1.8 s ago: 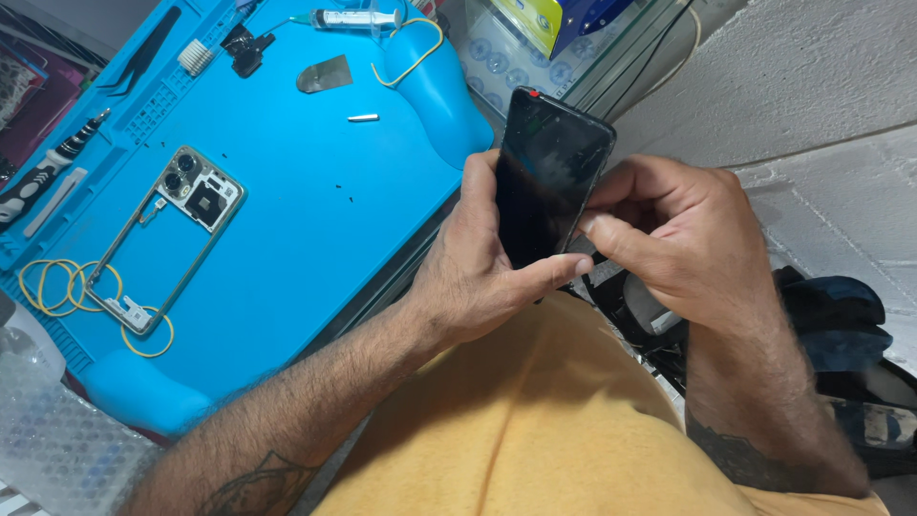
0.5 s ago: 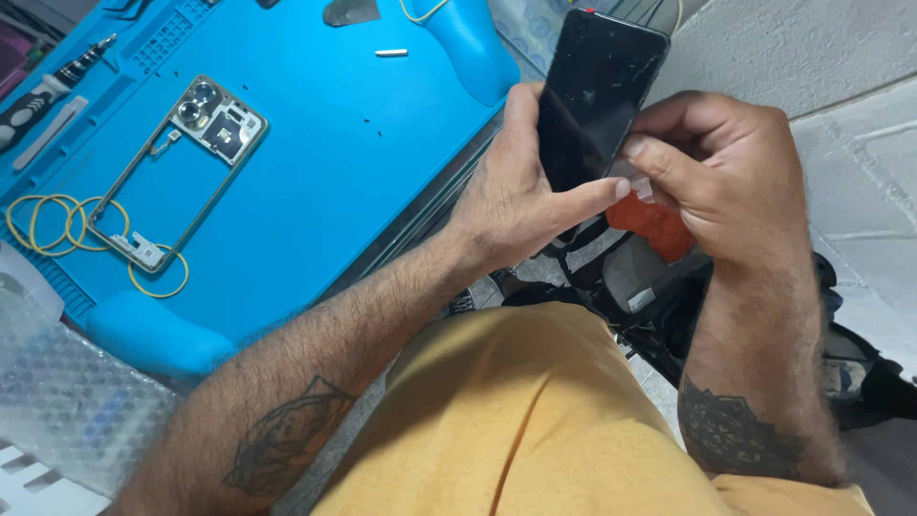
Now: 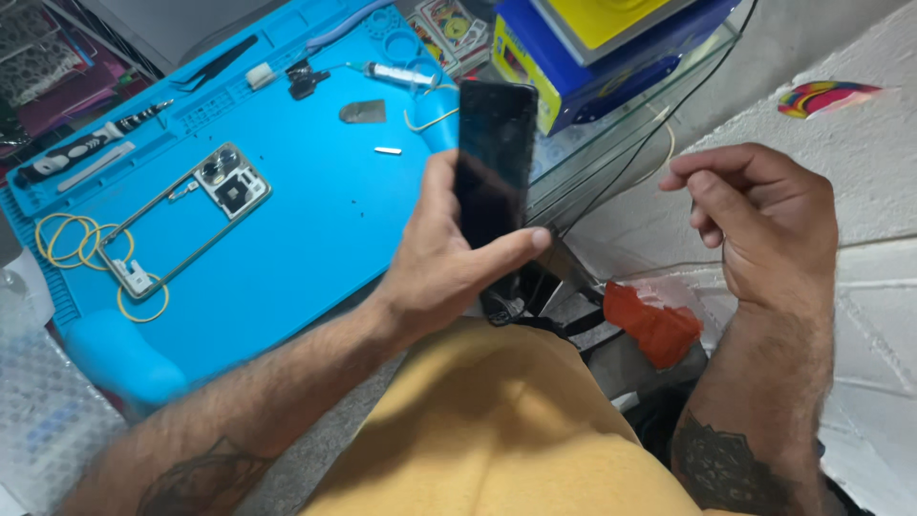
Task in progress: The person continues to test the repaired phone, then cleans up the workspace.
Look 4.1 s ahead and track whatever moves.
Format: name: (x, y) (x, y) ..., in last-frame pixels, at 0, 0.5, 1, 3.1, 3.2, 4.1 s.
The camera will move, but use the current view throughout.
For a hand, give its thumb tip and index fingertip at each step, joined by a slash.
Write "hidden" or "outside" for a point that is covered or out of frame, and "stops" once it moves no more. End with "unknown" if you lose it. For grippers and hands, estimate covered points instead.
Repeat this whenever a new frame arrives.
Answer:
black smartphone: (494, 165) (409, 97) (410, 117) (374, 172) (394, 169) (384, 166)
left hand: (544, 241)/(494, 172) (471, 146)/(380, 114) (466, 160)/(365, 125) (416, 201)/(329, 171) (437, 196)/(336, 167) (435, 197)/(335, 189)
right hand: (695, 184)/(681, 173) (720, 44)/outside (695, 51)/outside (685, 102)/(663, 94) (666, 88)/(658, 90) (629, 246)/(624, 247)

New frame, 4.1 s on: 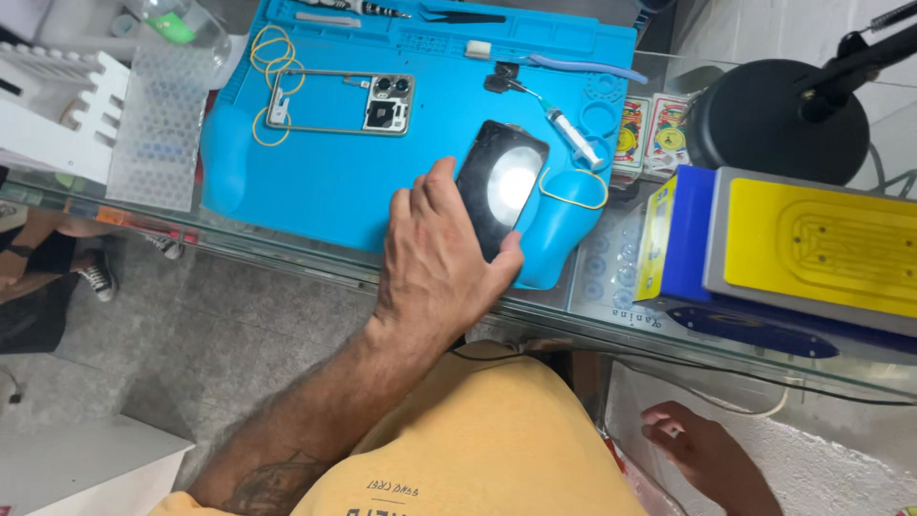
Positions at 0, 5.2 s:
black smartphone: (500, 186) (433, 184)
right hand: (650, 435)/(645, 431) (829, 276)/(839, 274)

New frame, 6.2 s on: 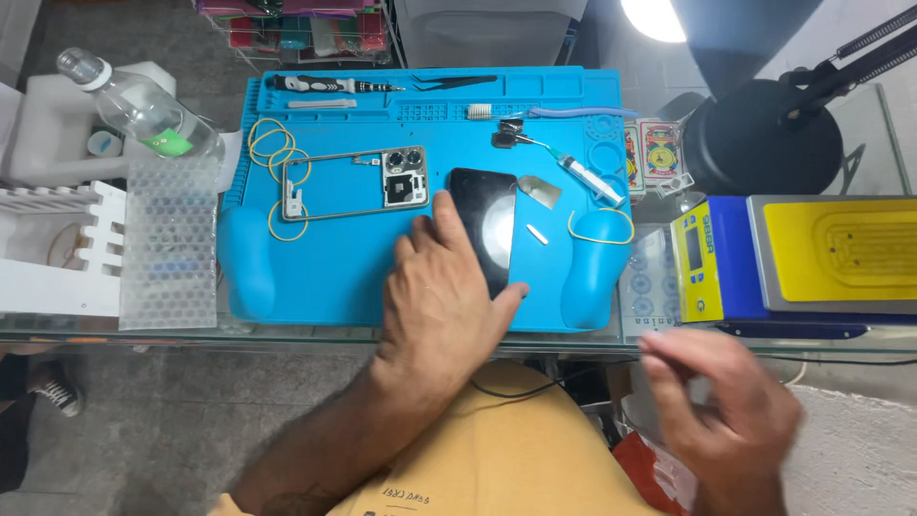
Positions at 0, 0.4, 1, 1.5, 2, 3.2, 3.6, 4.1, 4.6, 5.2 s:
black smartphone: (484, 234) (483, 224) (472, 222) (468, 231) (463, 240) (466, 248) (449, 262) (434, 261) (400, 254) (397, 259)
left hand: (528, 299)/(438, 203) (514, 288)/(441, 201) (505, 293)/(444, 213) (502, 302)/(442, 221) (502, 309)/(444, 225) (490, 322)/(441, 229) (471, 319)/(447, 239) (450, 309)/(445, 246) (423, 306)/(401, 236) (411, 315)/(393, 238)
right hand: (667, 367)/(665, 356) (542, 283)/(527, 257) (513, 260)/(491, 256) (508, 262)/(492, 272) (500, 270)/(489, 282) (504, 274)/(497, 301) (509, 285)/(487, 299) (542, 285)/(521, 295) (487, 295)/(491, 278) (490, 274)/(495, 276)

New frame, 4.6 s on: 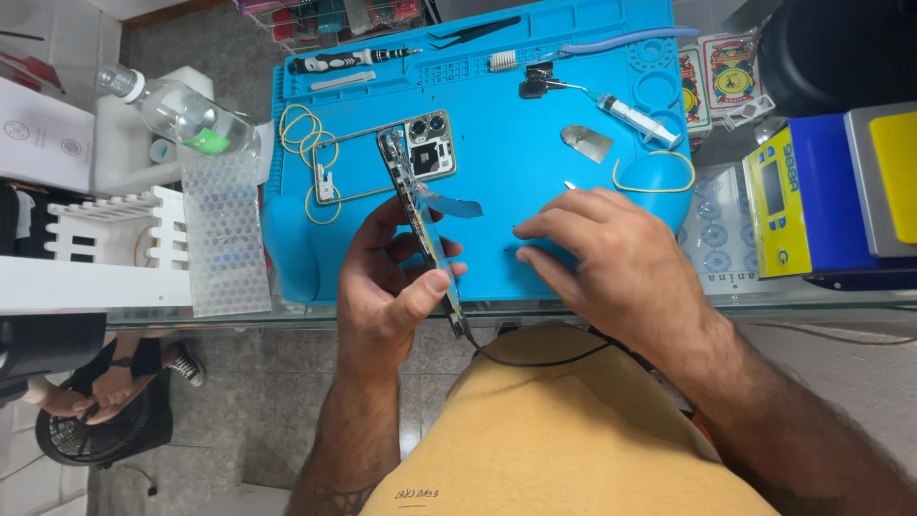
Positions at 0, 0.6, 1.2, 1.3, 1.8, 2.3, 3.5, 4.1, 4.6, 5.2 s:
black smartphone: (424, 229) (415, 236) (415, 231) (414, 233) (416, 231) (415, 229) (422, 228) (480, 216) (494, 215) (501, 225)
left hand: (448, 283)/(424, 211) (436, 292)/(414, 213) (438, 300)/(416, 214) (437, 301)/(416, 215) (436, 304)/(416, 216) (438, 301)/(417, 217) (444, 292)/(427, 214) (509, 282)/(469, 190) (523, 296)/(474, 193) (535, 305)/(475, 205)
right hand: (518, 264)/(522, 247) (525, 242)/(529, 243) (532, 228)/(542, 223) (539, 216)/(549, 211) (539, 153)/(544, 160) (537, 154)/(541, 150) (577, 141)/(572, 149) (516, 239)/(509, 239) (534, 247)/(529, 256) (546, 256)/(539, 266)

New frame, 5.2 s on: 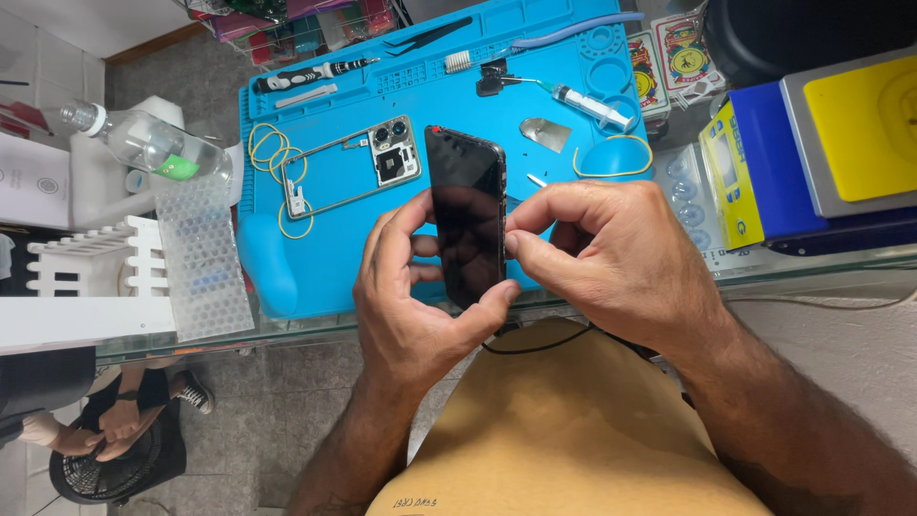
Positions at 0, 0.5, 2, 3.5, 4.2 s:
black smartphone: (468, 218) (470, 224) (485, 230) stops
left hand: (510, 295)/(441, 201) (514, 300)/(433, 206) (520, 291)/(427, 214) stops
right hand: (516, 245)/(510, 256) (523, 251)/(514, 260) (529, 242)/(538, 255) stops

